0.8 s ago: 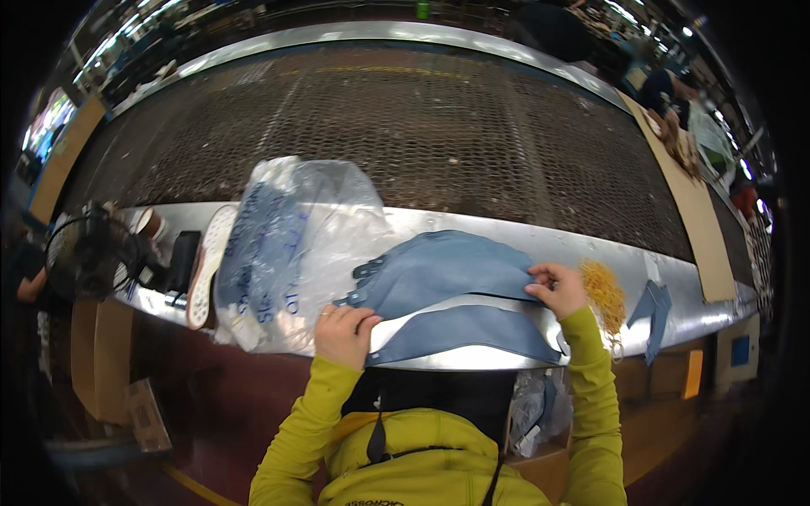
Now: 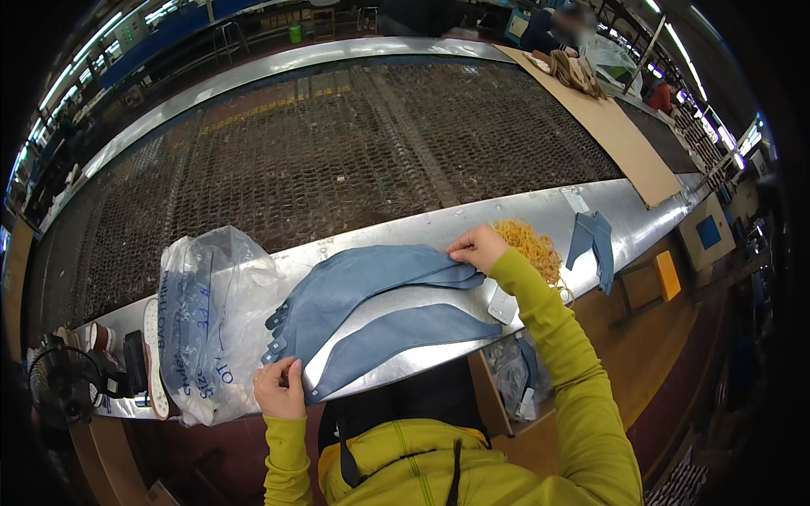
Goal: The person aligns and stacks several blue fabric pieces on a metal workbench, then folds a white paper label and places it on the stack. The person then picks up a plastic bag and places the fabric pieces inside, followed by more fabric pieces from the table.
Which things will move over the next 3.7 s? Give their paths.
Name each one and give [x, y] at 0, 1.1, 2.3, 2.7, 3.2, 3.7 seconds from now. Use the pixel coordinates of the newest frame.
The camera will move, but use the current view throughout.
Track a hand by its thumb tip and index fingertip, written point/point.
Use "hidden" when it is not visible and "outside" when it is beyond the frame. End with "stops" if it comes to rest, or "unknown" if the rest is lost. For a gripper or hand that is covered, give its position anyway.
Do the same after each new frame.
curved blue fabric piece: [363, 278] [347, 299] [402, 330] [389, 338] stops
curved blue fabric piece: hidden [341, 267] [341, 267] [349, 281] [358, 283] [358, 282]
left hand: [296, 365]/[292, 365] [296, 379]/[291, 370] [338, 399]/[324, 375] [299, 363]/[281, 355] [314, 360]/[290, 351] [313, 358]/[292, 354]
right hand: [449, 261]/[448, 253] [418, 281]/[427, 268] [487, 334]/[481, 310] [433, 275]/[434, 253] [461, 264]/[466, 264] [445, 267]/[450, 263]

